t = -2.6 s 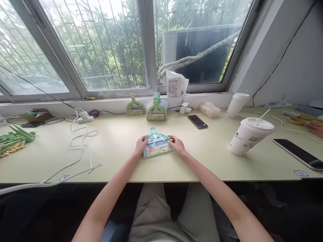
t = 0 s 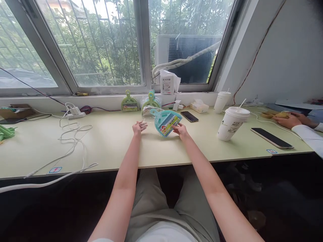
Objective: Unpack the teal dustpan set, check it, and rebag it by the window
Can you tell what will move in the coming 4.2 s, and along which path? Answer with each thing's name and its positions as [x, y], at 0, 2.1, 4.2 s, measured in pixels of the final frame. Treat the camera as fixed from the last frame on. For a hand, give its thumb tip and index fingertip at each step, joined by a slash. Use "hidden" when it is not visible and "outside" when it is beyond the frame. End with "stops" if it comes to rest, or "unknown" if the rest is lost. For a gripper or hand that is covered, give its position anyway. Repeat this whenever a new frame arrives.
teal dustpan: [166, 122] [159, 131] [156, 132]
small teal hand brush: [166, 120] [181, 124] [185, 134]
colorful label card: [170, 125] [212, 133] [212, 133]
clear plastic bag: [152, 112] [125, 126] [125, 126]
right hand: [172, 126]/[175, 123] [188, 120]/[186, 121] [174, 127]/[173, 129]

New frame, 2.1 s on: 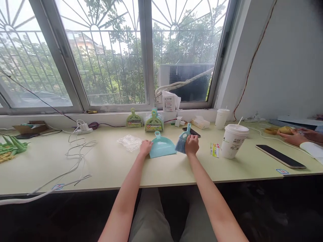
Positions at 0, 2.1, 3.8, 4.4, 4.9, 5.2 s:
teal dustpan: [162, 147] [159, 148] [159, 148] [159, 148] [160, 147] [173, 150]
small teal hand brush: [184, 141] [188, 150] [191, 150] [194, 154] [194, 154] [189, 148]
right hand: [191, 136]/[188, 137] [177, 143]/[176, 145] [181, 144]/[180, 145] [190, 146]/[187, 142] [189, 148]/[187, 143] [183, 143]/[182, 137]

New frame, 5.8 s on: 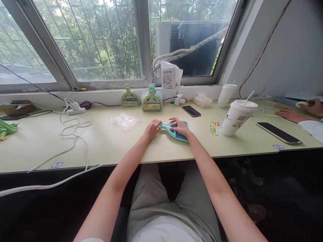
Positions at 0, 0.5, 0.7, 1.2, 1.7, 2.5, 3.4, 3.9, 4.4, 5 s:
teal dustpan: [178, 131] [178, 132] [176, 129] [157, 119] [148, 118] [152, 117] [163, 122] [162, 117] [167, 117] [166, 118]
small teal hand brush: [178, 130] [177, 130] [173, 131] [158, 120] [149, 119] [153, 118] [163, 121] [162, 116] [165, 120] [165, 118]
colorful label card: [214, 128] [214, 128] [214, 128] [214, 128] [197, 127] [172, 126] [165, 126] [165, 121] [169, 121] [170, 122]
left hand: [160, 128]/[163, 125] [160, 126]/[164, 123] [164, 123]/[160, 114] [155, 122]/[149, 116] [146, 120]/[140, 116] [148, 118]/[147, 117] [162, 126]/[161, 122] [161, 122]/[160, 116] [162, 123]/[162, 118] [164, 126]/[163, 118]
right hand: [171, 129]/[170, 120] [171, 128]/[169, 121] [170, 124]/[170, 117] [197, 121]/[200, 117] [183, 124]/[183, 120] [181, 124]/[180, 123] [173, 123]/[173, 123] [175, 117]/[176, 115] [173, 120]/[176, 117] [171, 122]/[171, 120]

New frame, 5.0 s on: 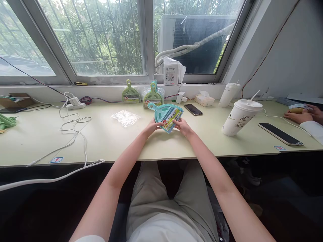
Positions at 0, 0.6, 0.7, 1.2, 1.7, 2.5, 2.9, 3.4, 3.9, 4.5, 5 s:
teal dustpan: [168, 115] [170, 115] [170, 117] [169, 119] [167, 123] [170, 119] [168, 116] [167, 114] [167, 115] [170, 114] [167, 116]
small teal hand brush: [167, 115] [169, 115] [169, 116] [169, 118] [166, 122] [169, 118] [167, 115] [166, 113] [166, 114] [169, 112] [166, 114]
clear plastic bag: [125, 118] [125, 118] [125, 118] [142, 116] [142, 116] [152, 110] [153, 99] [157, 97] [160, 100] [163, 97] [159, 104]
left hand: [166, 123]/[165, 116] [161, 117]/[163, 117] [150, 114]/[150, 114] [152, 122]/[151, 120] [144, 120]/[146, 120] [153, 117]/[155, 117] [152, 109]/[140, 103] [150, 110]/[150, 106] [152, 110]/[154, 110] [161, 116]/[166, 122] [159, 117]/[161, 116]

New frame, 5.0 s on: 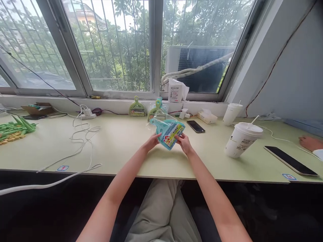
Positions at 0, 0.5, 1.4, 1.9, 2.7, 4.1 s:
teal dustpan: [169, 132] [171, 128] [172, 130] [160, 129] [167, 134] [158, 116]
small teal hand brush: [168, 131] [170, 128] [171, 128] [159, 127] [167, 133] [158, 115]
colorful label card: [173, 135] [175, 136] [175, 135] [163, 132] [168, 141] [158, 123]
clear plastic bag: [162, 123] [168, 126] [171, 130] [159, 129] [167, 136] [158, 116]
left hand: [162, 133]/[164, 132] [169, 138]/[174, 137] [169, 139]/[168, 134] [156, 135]/[159, 131] [161, 142]/[165, 144] [148, 125]/[143, 120]
right hand: [175, 135]/[175, 133] [175, 134]/[176, 133] [175, 135]/[176, 134] [178, 138]/[180, 128] [178, 137]/[179, 132] [166, 123]/[168, 124]

